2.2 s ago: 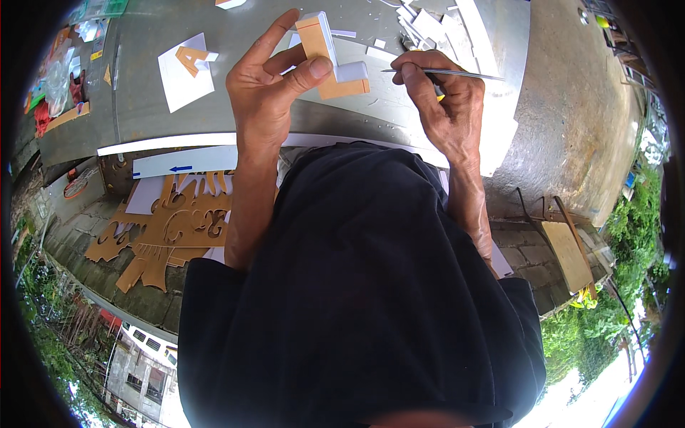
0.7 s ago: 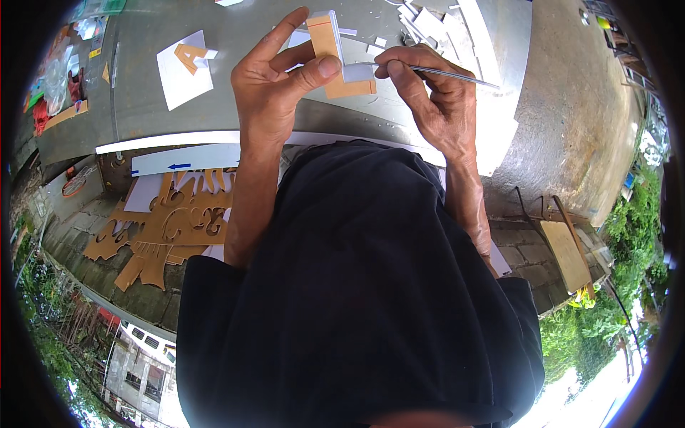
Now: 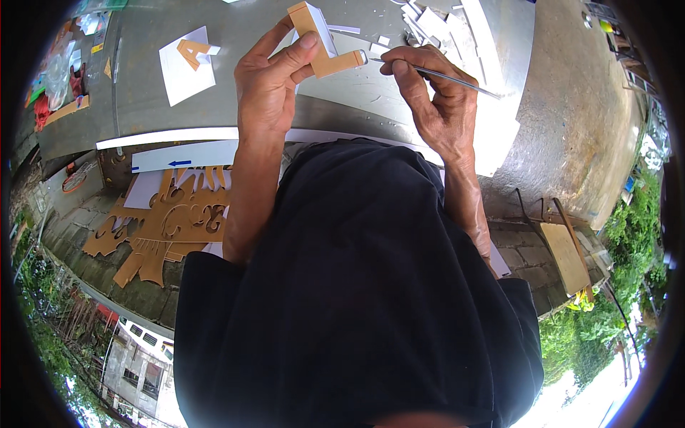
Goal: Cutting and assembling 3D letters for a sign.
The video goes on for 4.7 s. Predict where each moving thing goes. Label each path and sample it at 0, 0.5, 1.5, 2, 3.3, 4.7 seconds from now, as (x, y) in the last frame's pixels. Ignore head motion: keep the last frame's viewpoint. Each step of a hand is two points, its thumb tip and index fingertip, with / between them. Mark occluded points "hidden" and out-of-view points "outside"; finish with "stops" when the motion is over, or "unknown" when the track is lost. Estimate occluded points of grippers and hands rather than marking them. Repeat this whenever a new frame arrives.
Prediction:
brown-faced 3D letter L: (320, 47) (319, 46) (322, 43) (326, 45) (345, 49) outside
thin metal file: (437, 74) (420, 83) (439, 59) (412, 43) hidden hidden
left hand: (298, 39)/(295, 21) (297, 36)/(295, 22) (319, 36)/(296, 25) (327, 40)/(298, 32) (326, 51)/(320, 40) (325, 70)/(314, 52)
right hand: (394, 66)/(387, 58) (383, 74)/(377, 64) (423, 50)/(404, 47) (386, 60)/(374, 51) (360, 73)/(364, 48) (388, 45)/(390, 32)

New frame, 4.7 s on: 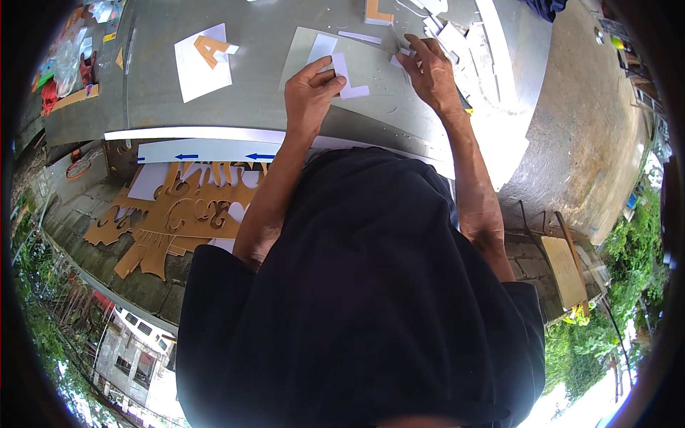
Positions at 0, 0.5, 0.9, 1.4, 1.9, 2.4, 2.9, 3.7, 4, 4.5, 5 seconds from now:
flat white L-shaped piece: (345, 81) (348, 80) (346, 81) (352, 84) (355, 84) (355, 84) (355, 84) (367, 95) stops
pale blue rectangular straightedge: (321, 51) (321, 51) (321, 51) (321, 51) (321, 51) (316, 60) (336, 78) (354, 60) (355, 59) (360, 52) (362, 52)
yellow and black utility knife: (460, 96) (446, 84) (450, 88) (461, 97) stops
left hand: (343, 77)/(333, 58) (349, 79)/(337, 60) (342, 89)/(338, 60) (345, 100)/(346, 59) (350, 100)/(346, 58) (318, 82)/(298, 60) (334, 85)/(336, 93) (342, 84)/(328, 58) (347, 96)/(340, 63) (351, 102)/(344, 64) (355, 104)/(345, 64)
right hand: (407, 56)/(410, 43) (443, 103)/(456, 79) (449, 108)/(459, 85) (469, 67)/(471, 57) (426, 12)/outside (429, 31)/(441, 21) (359, 129)/(369, 105) (349, 117)/(367, 98) (350, 120)/(368, 98) stops

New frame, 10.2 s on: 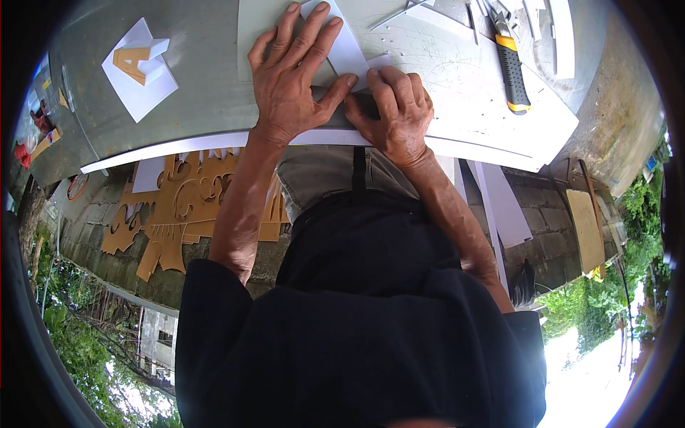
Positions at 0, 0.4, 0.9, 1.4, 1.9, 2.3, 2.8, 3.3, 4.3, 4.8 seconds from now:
yellow and black utility knife: (511, 65) (511, 65) (511, 65) (511, 65) (511, 65) (511, 65) (505, 51) (513, 60) (438, 88) (418, 79)
left hand: (355, 72)/(342, 22) (357, 72)/(340, 13) (347, 69)/(327, 16) (354, 71)/(338, 16) (350, 72)/(334, 19) (350, 73)/(338, 19) (347, 74)/(331, 24) stops
right hand: (354, 98)/(369, 74) (355, 95)/(368, 72) (350, 95)/(364, 73) (352, 96)/(366, 73) (356, 95)/(370, 74) (358, 94)/(372, 74) (479, 72)/(503, 47) (504, 70)/(522, 51) (402, 83)/(410, 82) (383, 80)/(401, 79)

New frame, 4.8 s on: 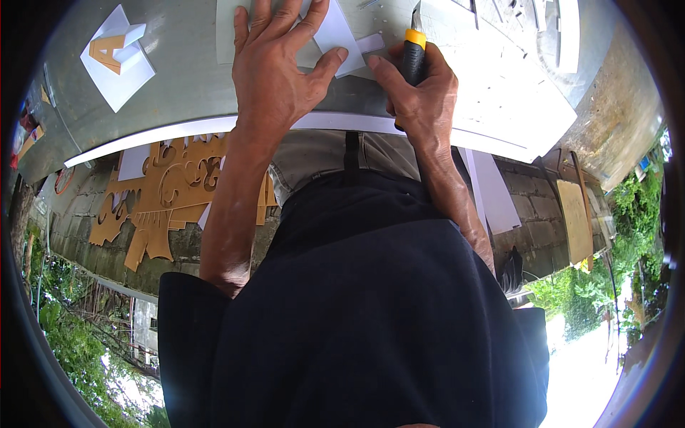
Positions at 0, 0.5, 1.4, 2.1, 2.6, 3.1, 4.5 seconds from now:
yellow and black utility knife: (412, 61) (402, 54) (390, 39) (367, 28) (360, 30) (366, 49) (367, 72)
left hand: (333, 56)/(318, 3) (334, 55)/(319, 3) (345, 47)/(333, 1) (346, 45)/(338, 2) (340, 48)/(336, 5) (343, 52)/(334, 9) (333, 53)/(325, 10)
right hand: (374, 61)/(393, 61) (362, 58)/(395, 53) (380, 55)/(396, 49) (363, 50)/(384, 47) (363, 64)/(381, 60) (374, 86)/(384, 79) (373, 110)/(388, 96)

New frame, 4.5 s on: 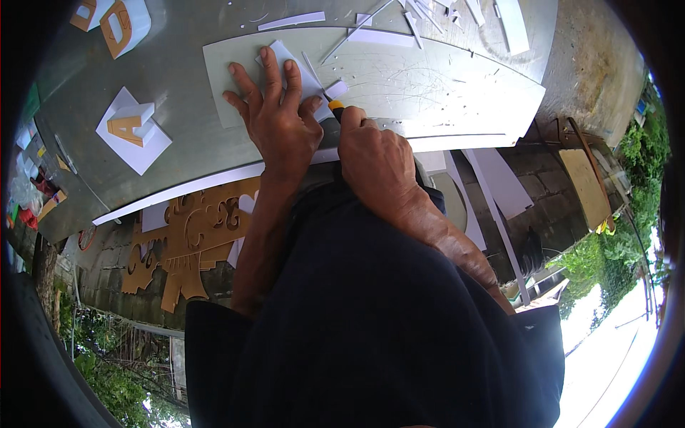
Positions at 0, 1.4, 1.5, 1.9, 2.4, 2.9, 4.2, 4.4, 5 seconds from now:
flat white L-shaped piece: (334, 91) (334, 91) (334, 91) (334, 91) (334, 91) (334, 91) (312, 81) (317, 87) (318, 107)
pale blue rectangular straightedge: (304, 80) (305, 80) (305, 80) (302, 82) (305, 79) (303, 80) (273, 68) (273, 74) (273, 74)
yellow and black utility knife: (339, 112) (334, 79) (336, 82) (346, 107) (351, 98) (351, 105) (348, 80) (358, 80) (365, 108)
left hand: (311, 98)/(295, 65) (320, 98)/(300, 60) (320, 98)/(300, 60) (318, 97)/(298, 63) (320, 98)/(302, 63) (319, 97)/(301, 62) (310, 89)/(296, 53) (315, 84)/(294, 61) (317, 109)/(311, 103)
right hand: (353, 140)/(362, 125) (344, 104)/(354, 97) (347, 107)/(355, 100) (363, 133)/(366, 124) (361, 121)/(369, 115) (365, 130)/(371, 122) (342, 96)/(347, 71) (349, 97)/(353, 72) (364, 116)/(376, 129)

